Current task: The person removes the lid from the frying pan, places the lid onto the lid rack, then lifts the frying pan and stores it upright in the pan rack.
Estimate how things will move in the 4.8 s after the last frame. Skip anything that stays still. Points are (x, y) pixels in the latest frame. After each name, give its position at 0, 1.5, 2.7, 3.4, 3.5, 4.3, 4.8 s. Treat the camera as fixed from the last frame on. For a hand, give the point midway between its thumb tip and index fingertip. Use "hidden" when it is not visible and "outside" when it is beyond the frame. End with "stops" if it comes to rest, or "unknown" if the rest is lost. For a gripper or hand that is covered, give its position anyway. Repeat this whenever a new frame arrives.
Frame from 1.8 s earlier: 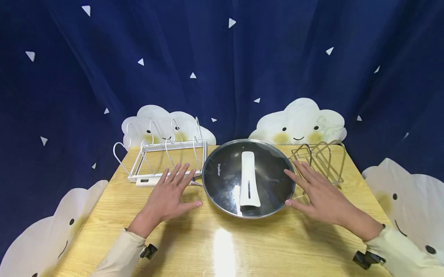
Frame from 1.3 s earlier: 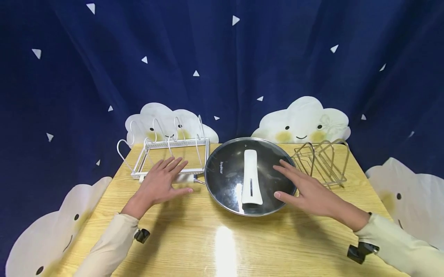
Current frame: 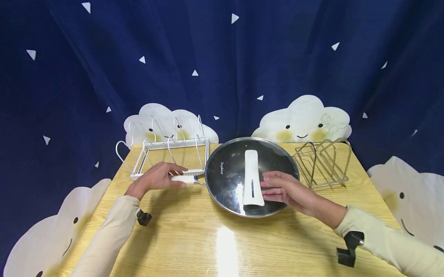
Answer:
glass lid with white handle: (252, 177) (252, 177) (252, 177) (253, 177) (253, 176) (257, 167) (267, 157)
left hand: (187, 178) (188, 181) (188, 181) (188, 181) (188, 181) (193, 173) (204, 169)
right hand: (266, 178) (249, 187) (247, 185) (249, 184) (249, 184) (252, 182) (261, 175)

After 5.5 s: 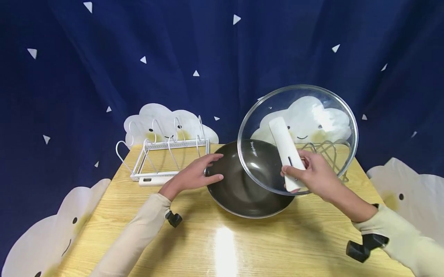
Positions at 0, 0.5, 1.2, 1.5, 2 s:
glass lid with white handle: (296, 140) (316, 127) (345, 120) (362, 120) (386, 118)
left hand: (224, 166) (238, 159) (265, 150) (273, 143) (291, 138)
right hand: (286, 164) (303, 156) (325, 151) (340, 150) (362, 149)

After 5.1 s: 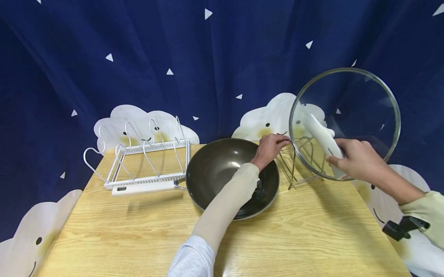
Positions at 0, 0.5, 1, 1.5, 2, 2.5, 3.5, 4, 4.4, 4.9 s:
glass lid with white handle: (344, 124) (334, 126) (331, 127) (329, 129) (326, 129) (322, 129) (312, 129) (310, 130) (307, 131) (307, 132)
right hand: (328, 154) (320, 153) (319, 154) (317, 155) (317, 155) (315, 159) (306, 162) (304, 163) (301, 165) (298, 164)

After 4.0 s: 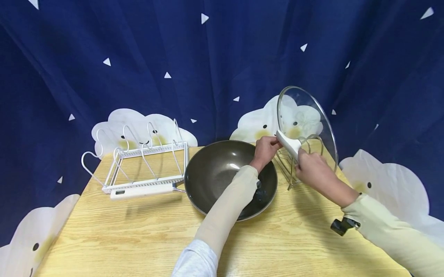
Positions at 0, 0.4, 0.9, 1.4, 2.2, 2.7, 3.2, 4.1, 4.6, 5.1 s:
left hand: (286, 143) (282, 145) (282, 143) (265, 143) (235, 158) (190, 173) (165, 182) (156, 187) (155, 188) (156, 192)
right hand: (301, 163) (298, 165) (295, 164) (295, 157) (268, 160) (267, 169) (270, 174) (275, 174) (276, 176) (274, 172)

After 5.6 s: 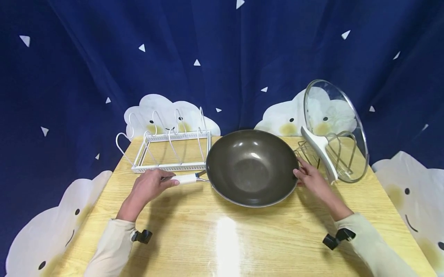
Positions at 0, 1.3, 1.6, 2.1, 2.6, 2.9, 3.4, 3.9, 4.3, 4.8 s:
dark frying pan with white handle: (252, 168) (250, 164) (250, 164) (249, 162) (249, 162) stops
left hand: (180, 180) (182, 191) (183, 192) (186, 197) (187, 199) (188, 201) (193, 207) (199, 213) (206, 216) (215, 219)
right hand: (297, 163) (293, 152) (293, 150) (291, 147) (290, 145) (289, 143) (285, 141) (283, 137) (279, 134) (276, 132)

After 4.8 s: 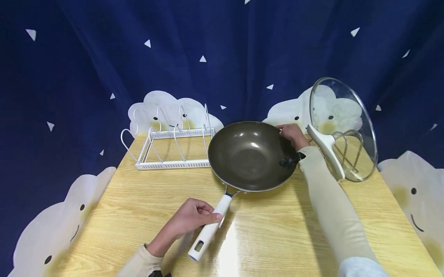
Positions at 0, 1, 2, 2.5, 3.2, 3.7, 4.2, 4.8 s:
left hand: (220, 217) (239, 222) (254, 219) (255, 219) (258, 226) (262, 235) stops
right hand: (281, 130) (273, 126) (269, 121) (273, 116) (268, 138) (269, 166) (266, 198) (252, 195)

